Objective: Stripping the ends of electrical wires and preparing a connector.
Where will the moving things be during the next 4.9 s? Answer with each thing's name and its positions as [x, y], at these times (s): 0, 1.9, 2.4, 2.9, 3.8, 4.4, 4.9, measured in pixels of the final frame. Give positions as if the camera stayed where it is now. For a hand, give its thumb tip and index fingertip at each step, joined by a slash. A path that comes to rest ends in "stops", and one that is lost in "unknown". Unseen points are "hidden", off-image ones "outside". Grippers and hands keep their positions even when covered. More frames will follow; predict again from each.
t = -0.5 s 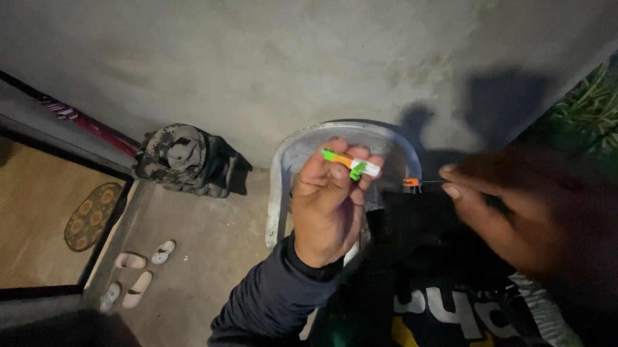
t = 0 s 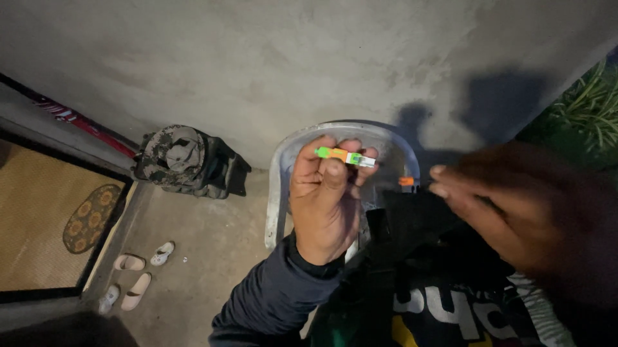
green, orange and white connector: [346, 157] [330, 150] [338, 152] [347, 154] [363, 159] [368, 159] [381, 164]
black cable with orange end clip: [410, 181] hidden hidden hidden [410, 154] [413, 155] [425, 155]
left hand: [333, 164]/[334, 140] [309, 168]/[304, 143] [318, 171]/[312, 147] [326, 173]/[322, 149] [343, 174]/[344, 153] [351, 172]/[357, 161] [367, 176]/[371, 158]

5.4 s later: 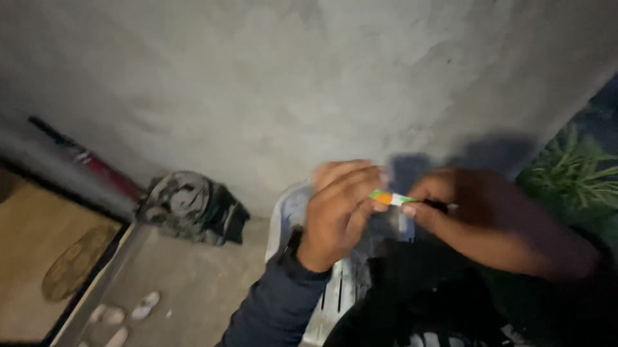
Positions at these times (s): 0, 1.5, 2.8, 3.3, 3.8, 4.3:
green, orange and white connector: [391, 199] [442, 238] hidden hidden hidden [459, 135]
left hand: [378, 201]/[379, 184] [422, 248]/[415, 243] outside [229, 320]/[234, 313] [268, 223]/[273, 220] [217, 95]/[214, 76]
right hand: [403, 211]/[415, 210] [472, 247]/[466, 233] unknown

